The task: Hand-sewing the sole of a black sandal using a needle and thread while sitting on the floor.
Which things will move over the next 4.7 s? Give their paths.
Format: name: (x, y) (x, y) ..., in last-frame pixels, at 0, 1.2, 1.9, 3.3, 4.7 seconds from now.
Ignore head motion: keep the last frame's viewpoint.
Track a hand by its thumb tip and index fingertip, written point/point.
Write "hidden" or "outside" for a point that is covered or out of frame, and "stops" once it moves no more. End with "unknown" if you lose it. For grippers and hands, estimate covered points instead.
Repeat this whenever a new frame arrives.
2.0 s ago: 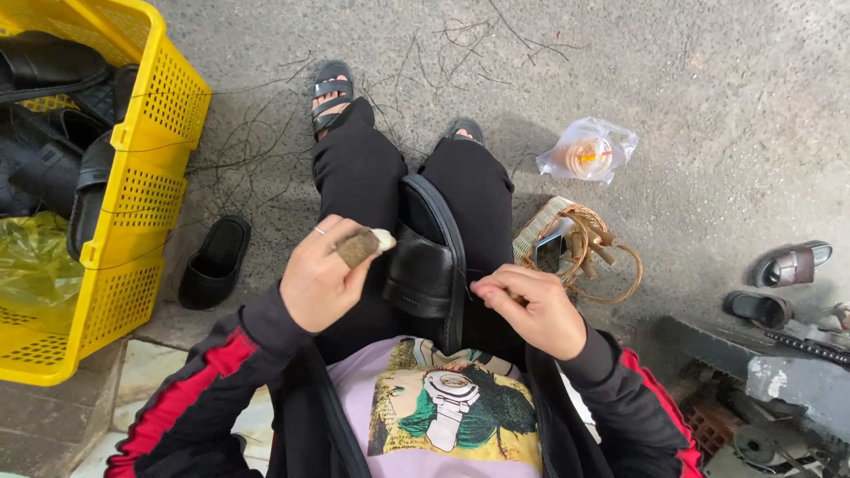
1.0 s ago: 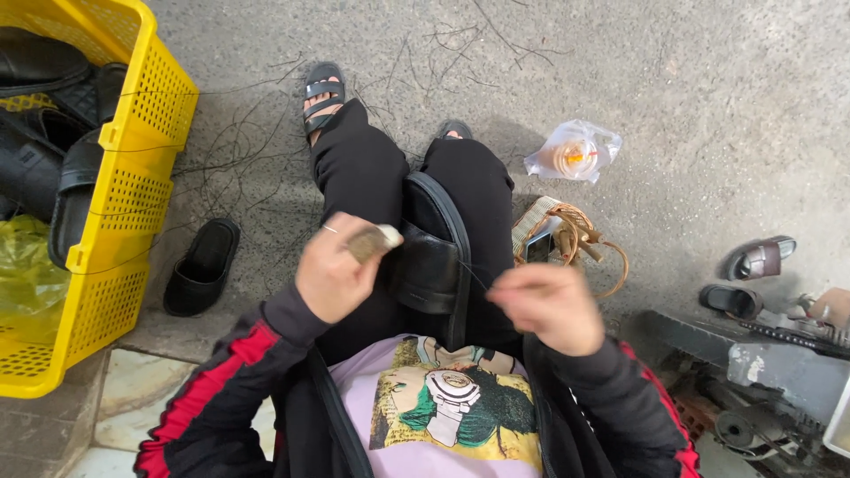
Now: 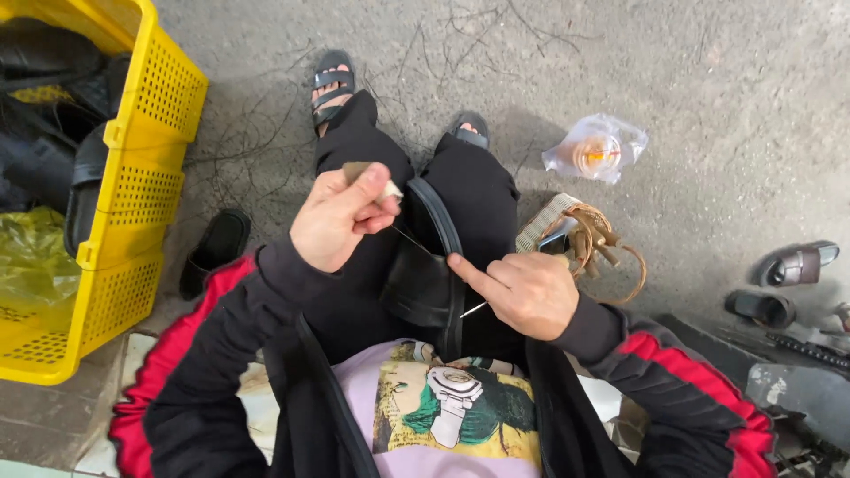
black slide sandal: (426, 270) (436, 267) (446, 268) (429, 272) (439, 267)
wooden-handled sewing awl: (478, 307) (478, 272) (484, 284) (486, 276) (480, 284)
black sewing thread: (413, 240) (462, 264) (464, 267) (425, 259) (460, 264)
left hand: (379, 160)/(391, 199) (439, 347)/(454, 246) (426, 254)/(450, 248) (390, 275)/(411, 228) (430, 252)/(446, 241)
right hand: (483, 276)/(448, 252) (469, 283)/(473, 269) (486, 296)/(487, 268) (503, 283)/(467, 268) (482, 296)/(481, 271)

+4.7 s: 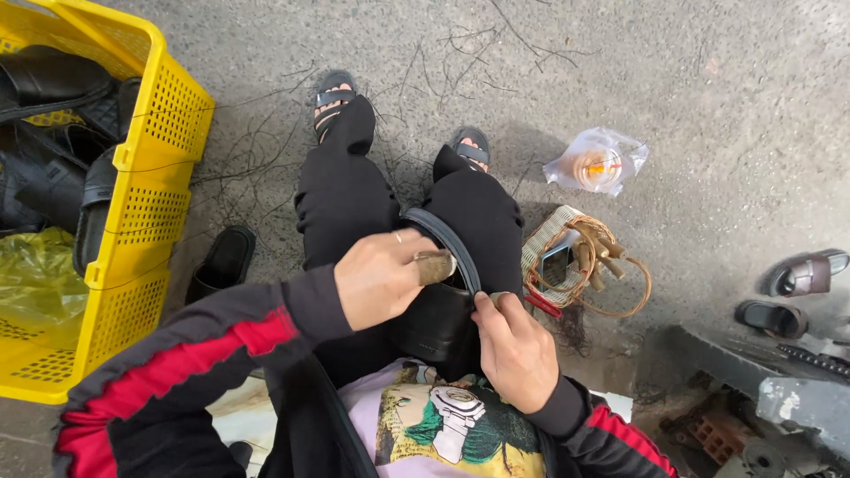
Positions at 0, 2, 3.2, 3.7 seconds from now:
wooden-handled sewing awl: (478, 304) hidden (479, 280) (482, 282)
black sewing thread: (458, 284) (484, 270) (358, 225) (448, 272)
left hand: (427, 274)/(443, 263) (398, 252)/(378, 231) (467, 353)/(458, 262) (443, 278)/(421, 266)
right hand: (481, 315)/(479, 292) (657, 285)/(632, 240) (505, 294)/(476, 270) (477, 300)/(481, 275)

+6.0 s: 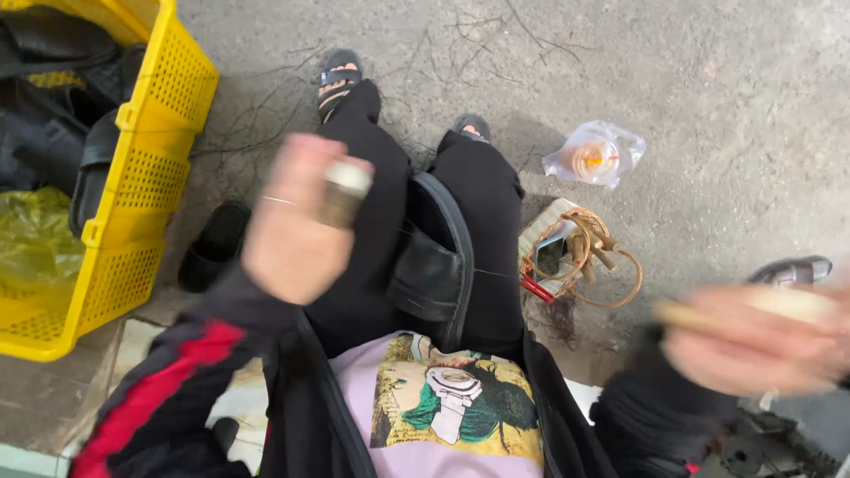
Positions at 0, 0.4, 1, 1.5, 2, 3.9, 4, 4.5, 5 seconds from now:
wooden-handled sewing awl: (684, 317) (486, 298) (483, 270) (462, 267) (484, 278) hidden hidden (487, 293) (487, 256)
black sewing thread: (502, 275) (441, 272) (347, 215) (347, 215) (471, 246) (503, 262) (501, 253) (460, 274) (373, 205)
left hand: (345, 200)/(340, 170) (419, 223)/(451, 237) (453, 304)/(436, 234) (466, 315)/(443, 235) (434, 289)/(442, 279) (243, 174)/(252, 145) (312, 199)/(311, 159) (442, 233)/(463, 265) (314, 137)/(302, 152)
right hand: (694, 327)/(706, 321) (499, 269)/(464, 248) (508, 275)/(472, 259) (481, 279)/(461, 260) (488, 293)/(484, 263) unknown

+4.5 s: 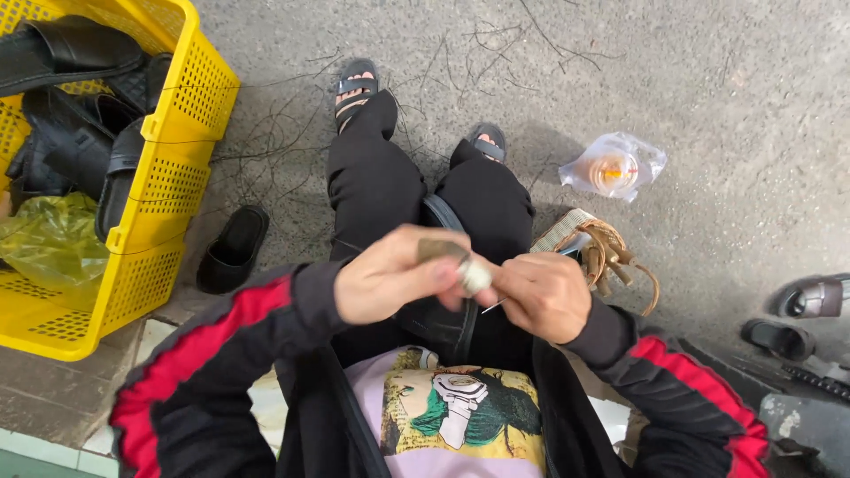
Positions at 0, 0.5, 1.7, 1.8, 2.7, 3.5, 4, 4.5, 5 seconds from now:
black slide sandal: (440, 285) (441, 274) (458, 283) (460, 291) (456, 277) stops
wooden-handled sewing awl: (493, 305) (494, 268) (533, 278) (507, 297) (481, 276) (475, 272) (493, 285) (502, 282) (503, 283)
black sewing thread: (462, 292) (381, 214) (488, 277) (472, 280) (364, 251) (463, 262) (507, 232) (443, 250) (466, 265)
left hand: (447, 249)/(467, 280) (324, 147)/(312, 161) (466, 248)/(444, 254) (469, 254)/(458, 259) (477, 325)/(459, 232) (450, 283)/(453, 252) (472, 314)/(457, 251) (373, 204)/(393, 160) (449, 253)/(426, 241)
right hand: (490, 278)/(468, 257) (493, 260)/(473, 247) (522, 287)/(525, 262) (518, 300)/(511, 288) (489, 281)/(483, 268) (485, 286)/(483, 265) (516, 302)/(493, 266) (523, 294)/(503, 272) (512, 290)/(503, 262)

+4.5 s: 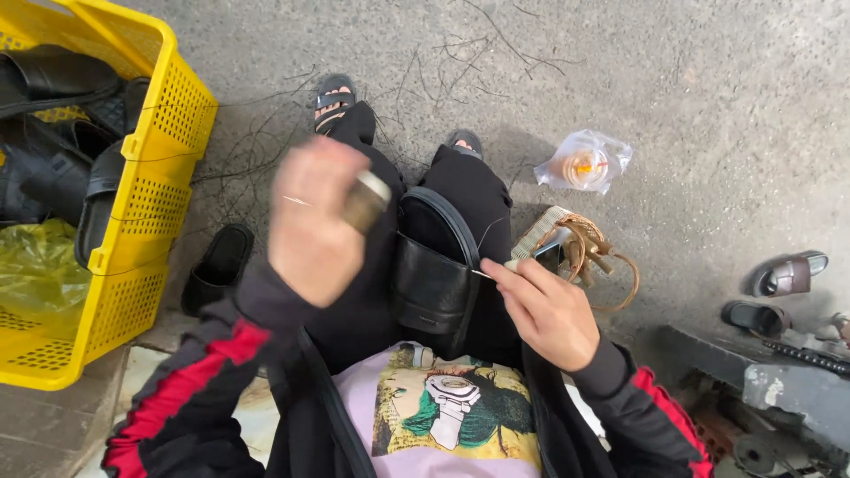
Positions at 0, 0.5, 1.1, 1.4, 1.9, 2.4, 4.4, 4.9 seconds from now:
black slide sandal: (436, 272) (437, 270) (439, 271) (433, 272) (431, 269) (433, 274) (438, 278) (433, 300)
wooden-handled sewing awl: (483, 275) (484, 275) (478, 267) (455, 259) (462, 268) (531, 282) (799, 376) outside
black sewing thread: (422, 244) (447, 259) (365, 207) (365, 207) (456, 260) (491, 261) (658, 281) (557, 341)
left hand: (352, 204)/(368, 158) (429, 249)/(406, 239) (461, 316)/(446, 242) (460, 307)/(435, 239) (428, 272)/(439, 264) (426, 270)/(441, 255) (463, 307)/(470, 246) (458, 302)/(464, 267)
right hand: (504, 285)/(483, 265) (493, 281)/(483, 254) (506, 284)/(476, 261) (475, 272)/(465, 252) (463, 282)/(465, 256) (558, 308)/(523, 275) (827, 363)/outside outside

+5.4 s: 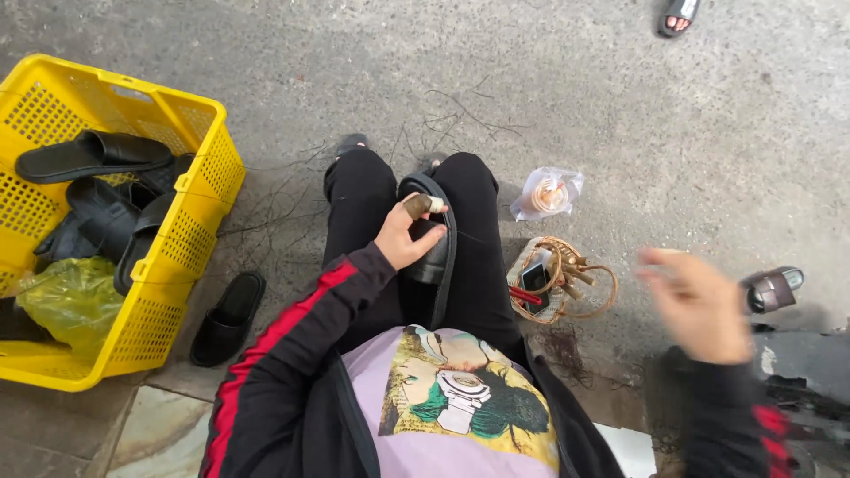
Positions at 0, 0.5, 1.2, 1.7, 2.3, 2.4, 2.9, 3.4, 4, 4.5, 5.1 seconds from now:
black slide sandal: (426, 246) (415, 231) (413, 220) (421, 223) (420, 215) (420, 213) (416, 211) (415, 215) (421, 215) (411, 208) (409, 213)
wooden-handled sewing awl: (653, 270) (475, 245) (460, 226) (453, 220) (456, 221) (453, 218) (442, 220) (459, 230) (451, 250) (486, 230) hidden
black sewing thread: (545, 255) (454, 242) (392, 203) (356, 216) (356, 216) (356, 216) (399, 224) (442, 232) (444, 252) (457, 236) (460, 222)
left hand: (439, 230)/(443, 210) (413, 237)/(397, 200) (365, 141)/(357, 174) (438, 252)/(421, 209) (442, 245)/(424, 204) (442, 243)/(424, 202) (440, 241)/(423, 197) (421, 219)/(422, 204) (400, 235)/(427, 214) (389, 229)/(407, 210) (372, 203)/(361, 181)
right hand: (656, 282)/(648, 253) (470, 237)/(462, 222) (455, 239)/(442, 197) (475, 221)/(447, 213) (480, 221)/(452, 215) (477, 219)/(450, 211) (447, 224)/(444, 215) (450, 236)/(452, 215) (470, 253)/(445, 243) (490, 249)/(489, 248) (574, 218)/(566, 181)

